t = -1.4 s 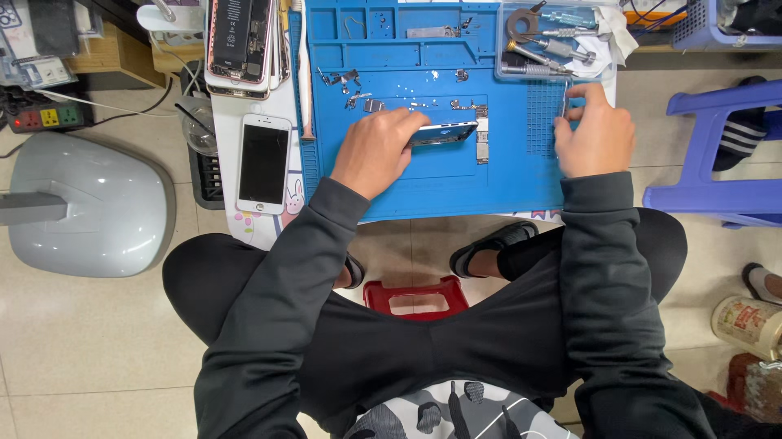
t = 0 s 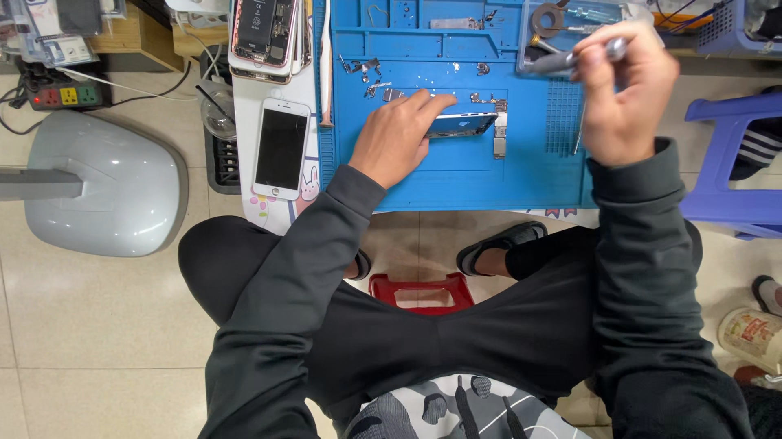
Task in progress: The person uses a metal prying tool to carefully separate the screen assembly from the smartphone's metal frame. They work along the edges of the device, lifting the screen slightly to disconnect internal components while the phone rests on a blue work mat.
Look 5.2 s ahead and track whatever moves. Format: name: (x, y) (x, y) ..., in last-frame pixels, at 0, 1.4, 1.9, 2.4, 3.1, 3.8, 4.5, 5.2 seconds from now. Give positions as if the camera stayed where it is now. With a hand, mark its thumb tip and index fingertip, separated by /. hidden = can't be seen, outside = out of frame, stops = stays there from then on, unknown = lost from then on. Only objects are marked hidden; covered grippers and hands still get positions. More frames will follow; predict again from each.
silver phone rear housing: (452, 124) (441, 122) (440, 122) (438, 123) (425, 124) stops
silver precision screwdriver: (577, 57) (456, 107) (455, 108) (454, 108) (426, 98) stops
left hand: (415, 132)/(451, 98) (418, 136)/(433, 113) (416, 134)/(431, 113) (417, 132)/(432, 115) (418, 133)/(415, 117) stops
right hand: (592, 41)/(582, 49) (444, 108)/(454, 113) (444, 108)/(452, 112) (443, 108)/(453, 112) (426, 94)/(429, 95) (427, 93)/(425, 93) (419, 96)/(421, 87) (425, 101)/(423, 97)

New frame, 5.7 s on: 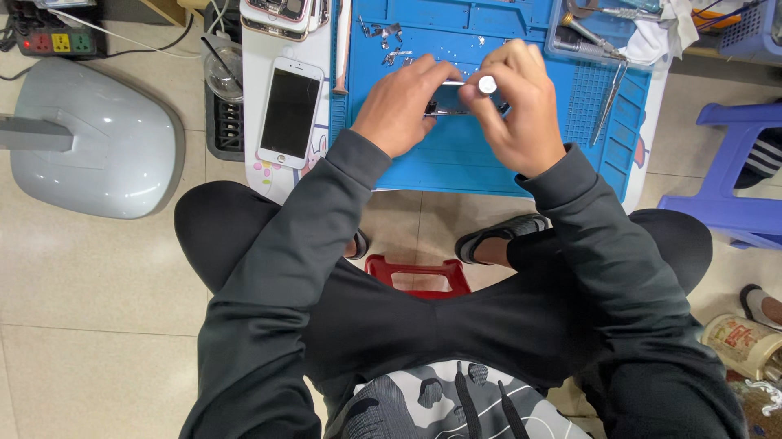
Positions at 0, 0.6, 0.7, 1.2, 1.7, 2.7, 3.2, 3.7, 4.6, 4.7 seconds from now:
silver phone rear housing: (455, 98) (470, 96) (470, 97) (470, 98) (473, 100) (479, 106) stops
silver precision screwdriver: (485, 85) (460, 134) (457, 135) (450, 138) (576, 83) (617, 34) stops
curved metal tweezers: (610, 102) (610, 102) (610, 102) (610, 102) (610, 102) (610, 102) (610, 103) (624, 54) outside outside
left hand: (433, 120)/(455, 82) (430, 118)/(449, 78) (424, 116)/(448, 78) (423, 116)/(448, 80) (440, 113)/(449, 89) (436, 109)/(450, 99) (440, 104)/(455, 96) (444, 107)/(458, 97) (436, 112)/(458, 101) (436, 111)/(458, 100)
right hand: (467, 82)/(471, 93) (454, 125)/(448, 115) (455, 126)/(450, 114) (456, 125)/(450, 118) (552, 74)/(529, 79) (623, 41)/(628, 29) (608, 88)/(634, 62) (652, 33)/(640, 12) (504, 5)/(510, 3) (503, 2)/(509, 1)

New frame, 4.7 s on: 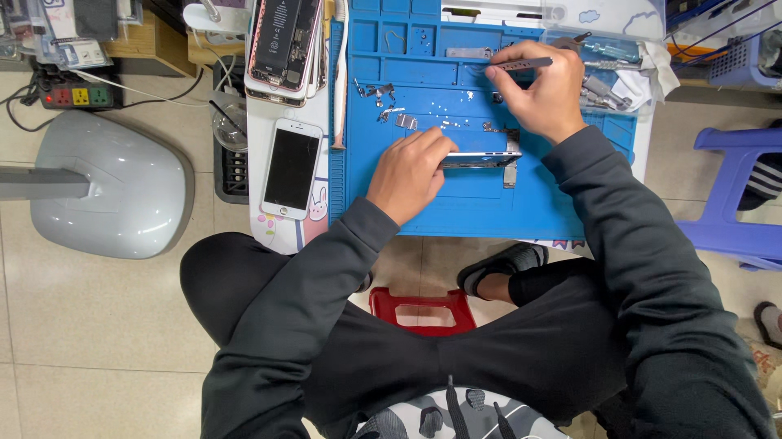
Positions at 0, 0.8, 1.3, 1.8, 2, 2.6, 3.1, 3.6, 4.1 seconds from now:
curved metal tweezers: (516, 65) (511, 65) (510, 66) (538, 80) (556, 121) (545, 148) (543, 150) (551, 151) (531, 185)
tiny metal wire clip: hidden hidden hidden (476, 86) (486, 124) (478, 150) stops
left hand: (430, 162)/(451, 152) (431, 162)/(452, 152) (430, 161)/(451, 152) (461, 145)/(467, 138) (456, 140)/(467, 136) (467, 149)/(475, 133) (466, 153)/(476, 153) (468, 152)/(474, 151) (470, 150)/(473, 147)
right hand: (488, 64)/(494, 63) (486, 65)/(487, 61) (485, 66)/(488, 63) (501, 80)/(500, 78) (518, 118)/(515, 114) (508, 144)/(504, 140) (501, 149)/(498, 145) (513, 147)/(511, 143) (496, 165)/(489, 171)

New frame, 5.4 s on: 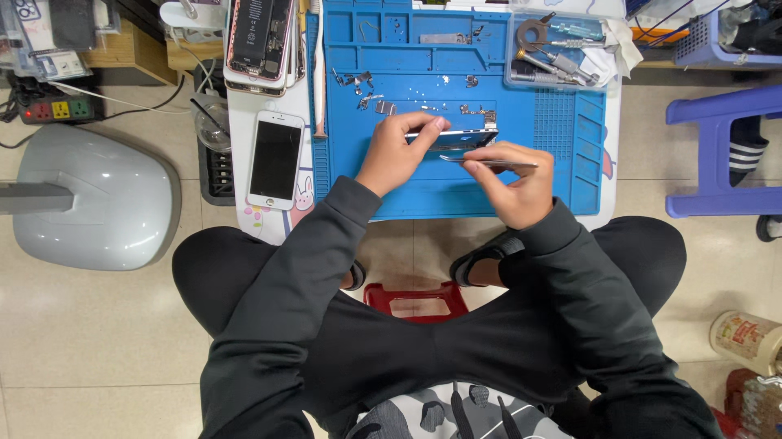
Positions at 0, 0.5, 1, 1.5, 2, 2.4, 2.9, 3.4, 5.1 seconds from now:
silver phone rear housing: (452, 139) (452, 138) (453, 137) (451, 137) (450, 135) (431, 99) (433, 103) (441, 117) (420, 155)
curved metal tweezers: (492, 162) (467, 160) (464, 158) (501, 156) (542, 166) (571, 150) (581, 159) (589, 173) (646, 131)
left hand: (443, 118)/(450, 122) (442, 117)/(451, 126) (439, 120)/(450, 127) (440, 115)/(450, 124) (439, 137)/(450, 123) (420, 106)/(427, 96) (420, 111)/(430, 97) (429, 120)/(438, 109) outside
right hand: (467, 158)/(463, 157) (444, 153)/(438, 149) (443, 150)/(438, 148) (471, 151)/(470, 149) (515, 158)/(519, 154) (549, 138)/(545, 135) (575, 150)/(561, 134) (579, 150)/(562, 137) (645, 116)/(641, 92)

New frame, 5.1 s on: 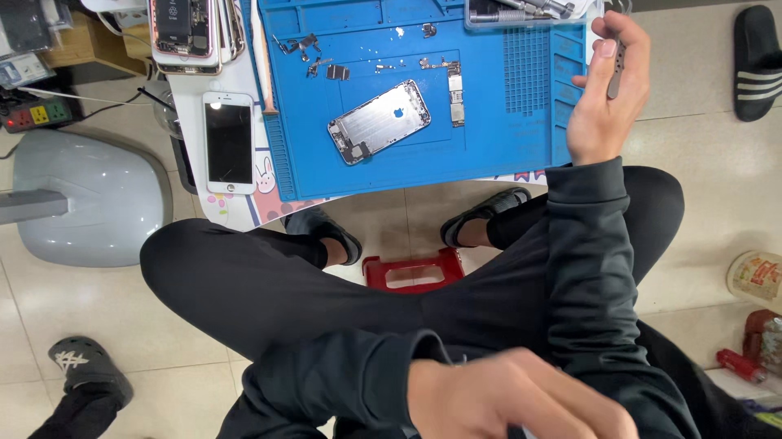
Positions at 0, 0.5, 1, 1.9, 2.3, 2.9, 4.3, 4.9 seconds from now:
silver phone rear housing: (380, 122) (380, 122) (380, 122) (387, 126) (403, 117) (449, 61) (409, 109) (382, 107)
curved metal tweezers: (615, 67) (601, 68) (587, 75) (501, 92) (464, 122) (525, 82) (472, 104) (434, 89)
right hand: (610, 49)/(607, 21) (590, 47)/(586, 20) (581, 51)/(576, 26) (476, 88)/(473, 75) (436, 110)/(431, 113) (487, 77)/(497, 72) (443, 105)/(443, 96) (411, 98)/(407, 82)

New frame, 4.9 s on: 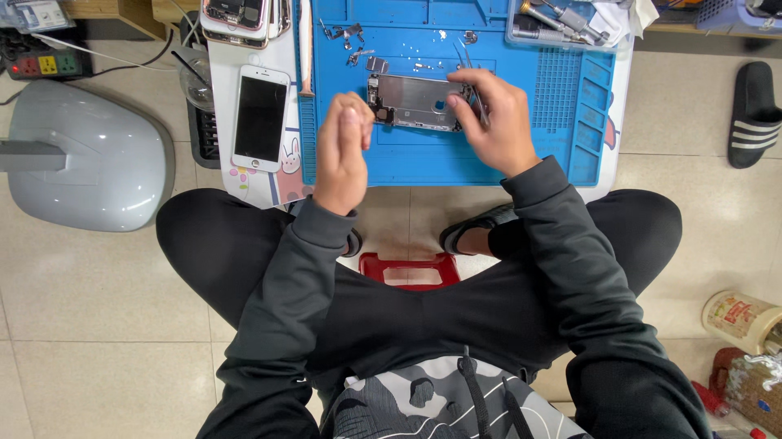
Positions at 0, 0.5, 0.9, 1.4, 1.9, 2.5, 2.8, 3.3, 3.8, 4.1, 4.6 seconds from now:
curved metal tweezers: (475, 91) (459, 95) (505, 107) (566, 104) (512, 143) (497, 154) (494, 158) (494, 155) (487, 136) (509, 122) (508, 117)
left hand: (357, 113)/(369, 134) (386, 116)/(395, 120) (409, 95)/(421, 96) (423, 97)/(440, 102) (426, 112)/(444, 116) (435, 119)/(449, 120) (435, 120)/(449, 119) (438, 120)/(450, 119) (432, 110)/(448, 110) (401, 117)/(385, 76) (393, 129)/(386, 76)
right hand: (451, 97)/(450, 81) (446, 111)/(444, 91) (490, 98)/(487, 90) (546, 103)/(545, 103) (473, 128)/(477, 123) (466, 130)/(462, 133) (467, 131)/(459, 133) (465, 130)/(457, 133) (469, 122)/(459, 123) (477, 114)/(469, 113) (478, 109)/(472, 108)

